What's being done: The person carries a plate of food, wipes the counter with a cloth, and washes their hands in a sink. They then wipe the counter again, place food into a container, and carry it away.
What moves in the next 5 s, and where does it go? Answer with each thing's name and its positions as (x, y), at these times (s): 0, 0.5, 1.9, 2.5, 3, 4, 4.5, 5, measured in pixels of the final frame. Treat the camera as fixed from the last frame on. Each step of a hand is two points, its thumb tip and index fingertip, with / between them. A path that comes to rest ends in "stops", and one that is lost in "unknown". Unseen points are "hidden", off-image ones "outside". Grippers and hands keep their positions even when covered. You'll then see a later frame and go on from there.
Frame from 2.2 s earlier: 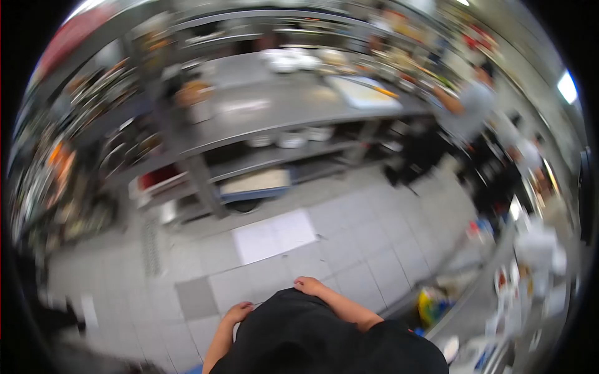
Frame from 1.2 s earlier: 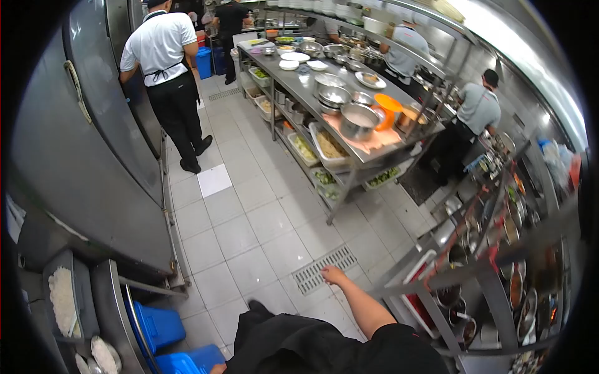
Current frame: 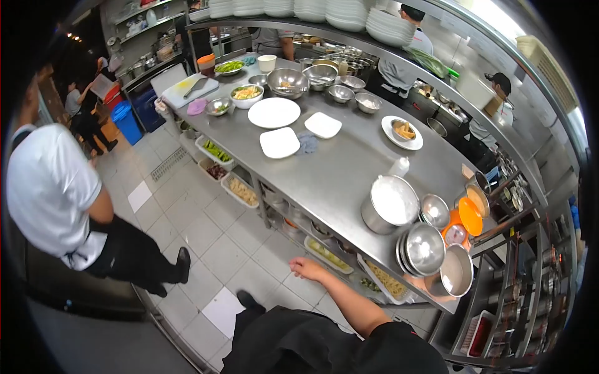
large steel mixing bowl: (287, 83) (287, 83) (287, 83) (287, 82) (293, 74) (333, 89) (297, 79) (286, 83)
metal tongs: hidden (292, 89) (292, 89) (291, 91) (336, 87) (334, 140) (313, 107) (289, 94)
golden food pieces: (285, 85) (285, 85) (285, 85) (284, 84) (289, 76) (318, 121) (315, 114) (311, 108)
left hand: (237, 353)/(238, 353) (191, 219)/(192, 219) (251, 87)/(252, 91) (272, 77)/(268, 80) (273, 66)/(272, 69) (310, 77)/(314, 71) (278, 78)/(275, 80) (270, 82)/(267, 88)
right hand: (292, 266)/(292, 265) (317, 149)/(317, 150) (356, 101)/(356, 101) (295, 90)/(301, 89) (318, 85)/(328, 92) (326, 129)/(335, 133) (299, 90)/(312, 87) (309, 108)/(318, 105)

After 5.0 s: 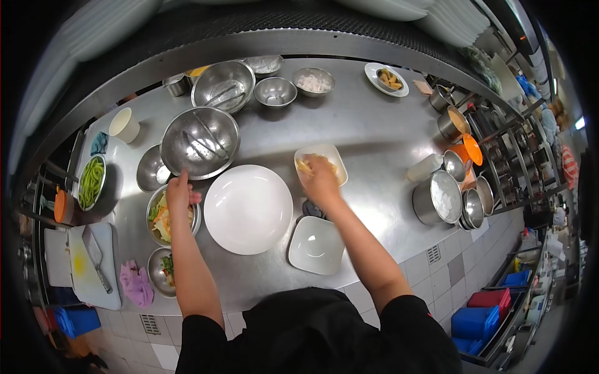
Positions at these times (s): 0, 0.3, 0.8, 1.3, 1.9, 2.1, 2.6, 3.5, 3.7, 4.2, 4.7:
square white dish: (322, 165) (319, 169) (354, 188) (328, 234) (273, 296) (275, 289) (297, 275) (347, 305) (353, 309) (397, 317) (442, 318)
golden food pieces: (306, 166) (319, 171) (358, 192) (331, 240) (274, 307) (276, 297) (298, 280) (349, 312) (354, 314) (400, 322) (446, 322)
left hand: (184, 168)/(186, 179) (226, 179)/(221, 181) (339, 217)/(328, 199) (347, 267)/(326, 244) (287, 330)/(290, 328) (288, 322)/(283, 323) (275, 297)/(275, 293) (323, 311)/(334, 301) (333, 308)/(345, 301) (389, 317)/(394, 311) (441, 316)/(442, 313)
right hand: (304, 170)/(308, 154) (344, 173)/(340, 171) (381, 200)/(374, 195) (358, 238)/(347, 233) (293, 291)/(286, 291) (305, 282)/(295, 278) (323, 293)/(320, 283) (350, 337)/(356, 328) (353, 339)/(358, 331) (396, 342)/(397, 335) (444, 340)/(441, 334)

